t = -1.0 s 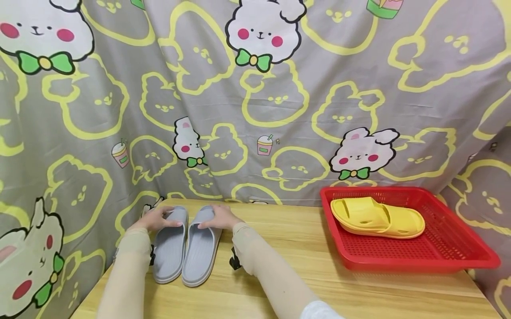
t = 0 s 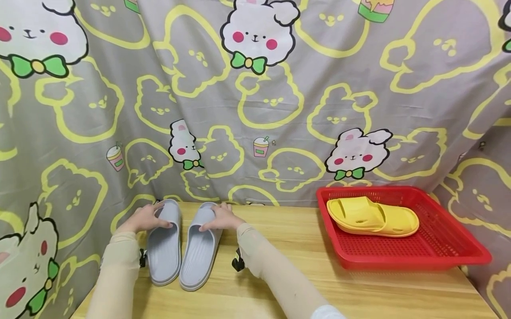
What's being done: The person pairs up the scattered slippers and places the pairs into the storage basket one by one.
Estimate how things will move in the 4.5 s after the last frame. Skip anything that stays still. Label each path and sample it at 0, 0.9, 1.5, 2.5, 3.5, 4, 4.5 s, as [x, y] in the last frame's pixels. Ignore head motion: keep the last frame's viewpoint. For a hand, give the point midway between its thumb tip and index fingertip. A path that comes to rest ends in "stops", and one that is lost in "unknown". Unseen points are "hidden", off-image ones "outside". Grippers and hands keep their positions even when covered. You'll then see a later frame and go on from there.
gray slipper: [164, 241] [162, 236] [161, 234] [160, 231] [168, 222] [171, 216] [175, 213]
gray slipper: [200, 245] [201, 243] [202, 242] [213, 233] [226, 217] [229, 211] [233, 207]
left hand: [166, 216] [158, 212] [153, 211] [143, 214] [150, 215] [152, 214] [157, 212]
right hand: [204, 219] [205, 217] [208, 217] [226, 209] [242, 202] [247, 200] [250, 202]

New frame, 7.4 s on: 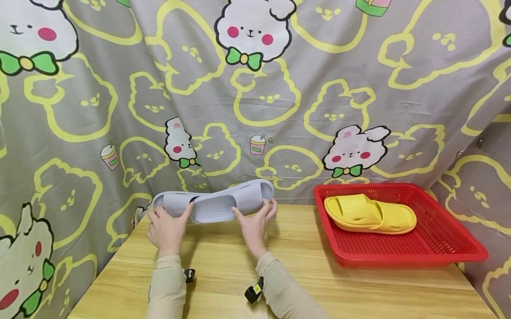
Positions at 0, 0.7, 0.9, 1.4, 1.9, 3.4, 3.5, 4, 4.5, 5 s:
gray slipper: [232, 202] [232, 202] [232, 202] [230, 203] [225, 202] [222, 212] stops
left hand: [177, 209] [178, 207] [178, 207] [183, 207] [179, 208] [174, 210] [174, 210] [171, 209] [166, 210] [174, 207]
right hand: [247, 204] [248, 205] [248, 205] [243, 207] [239, 205] [237, 212] stops

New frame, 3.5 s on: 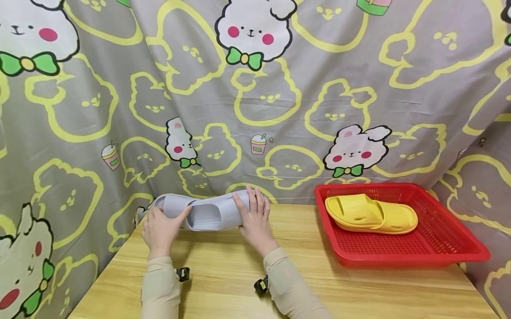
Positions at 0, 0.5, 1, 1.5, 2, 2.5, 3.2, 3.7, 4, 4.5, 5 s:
gray slipper: [185, 207] [183, 209] [179, 209] [184, 206] [192, 205] [194, 205] [198, 204] [201, 209] [204, 212] [207, 216] [213, 217]
gray slipper: [223, 212] [222, 214] [222, 212] [223, 212] [223, 211] [224, 211] [227, 209] [231, 209] [234, 210] [237, 212] [242, 212]
left hand: [175, 210] [172, 209] [167, 210] [175, 207] [182, 206] [186, 207] [187, 205] [194, 210] [194, 215] [196, 219] [202, 221]
right hand: [238, 213] [236, 215] [234, 214] [234, 214] [233, 215] [233, 215] [237, 213] [241, 213] [244, 212] [248, 212] [250, 213]

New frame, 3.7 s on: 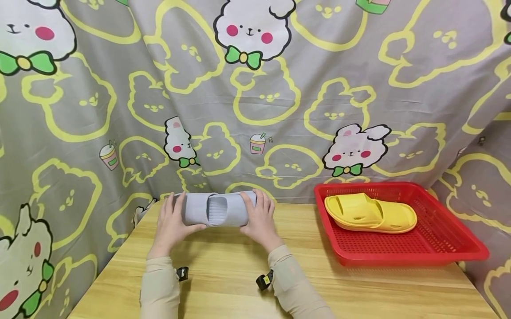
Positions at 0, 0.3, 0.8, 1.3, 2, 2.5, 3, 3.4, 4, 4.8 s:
gray slipper: [200, 209] [203, 212] [206, 216] [213, 217] [215, 217] [216, 214] [217, 212] [217, 210] [221, 206] [226, 205]
gray slipper: [230, 209] [233, 209] [236, 211] [241, 212] [241, 212] [243, 210] [244, 208] [244, 206] [249, 203] [254, 201]
left hand: [193, 210] [193, 215] [195, 219] [201, 220] [205, 220] [205, 217] [205, 215] [204, 213] [194, 204] [190, 202]
right hand: [241, 213] [243, 212] [247, 211] [250, 213] [249, 214] [252, 211] [252, 209] [254, 209] [259, 205] [263, 203]

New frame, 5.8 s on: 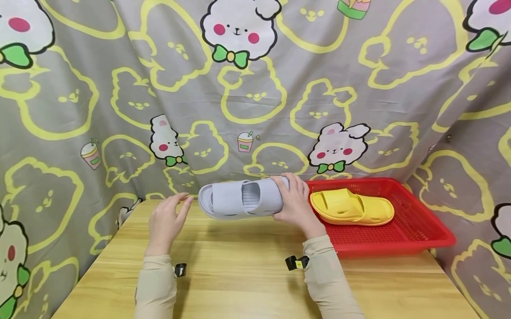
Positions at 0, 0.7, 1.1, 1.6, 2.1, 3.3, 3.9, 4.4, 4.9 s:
gray slipper: [233, 199] [251, 198] [262, 198] [276, 198] [289, 198] [321, 195] [332, 194] [342, 193] [350, 194]
gray slipper: [264, 197] [282, 195] [293, 196] [308, 196] [322, 196] [359, 195] [370, 193] [381, 191] [390, 190]
left hand: [188, 199] [209, 200] [219, 201] [230, 201] [239, 198] [268, 197] [281, 197] [289, 197] [300, 200]
right hand: [272, 198] [291, 197] [303, 198] [317, 199] [331, 199] [371, 199] [384, 198] [394, 194] [403, 193]

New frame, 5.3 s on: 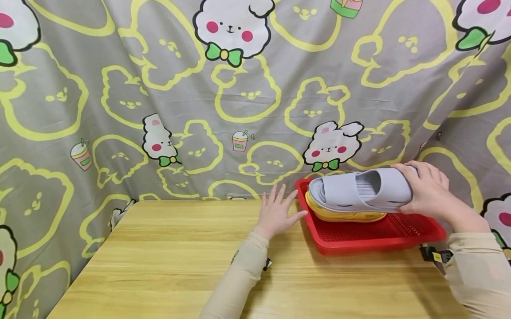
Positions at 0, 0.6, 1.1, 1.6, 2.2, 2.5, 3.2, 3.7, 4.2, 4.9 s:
gray slipper: [346, 193] [348, 196] [349, 203] [346, 210] [344, 213] [344, 216] [346, 222] stops
gray slipper: [385, 188] [386, 191] [385, 198] [380, 203] [377, 207] [378, 208] [378, 213] stops
left hand: [303, 202] [312, 208] [312, 208] unknown
right hand: [398, 190] [400, 193] [401, 200] [393, 204] [390, 207] [391, 209] [391, 215] [390, 214] [384, 209] [378, 204]

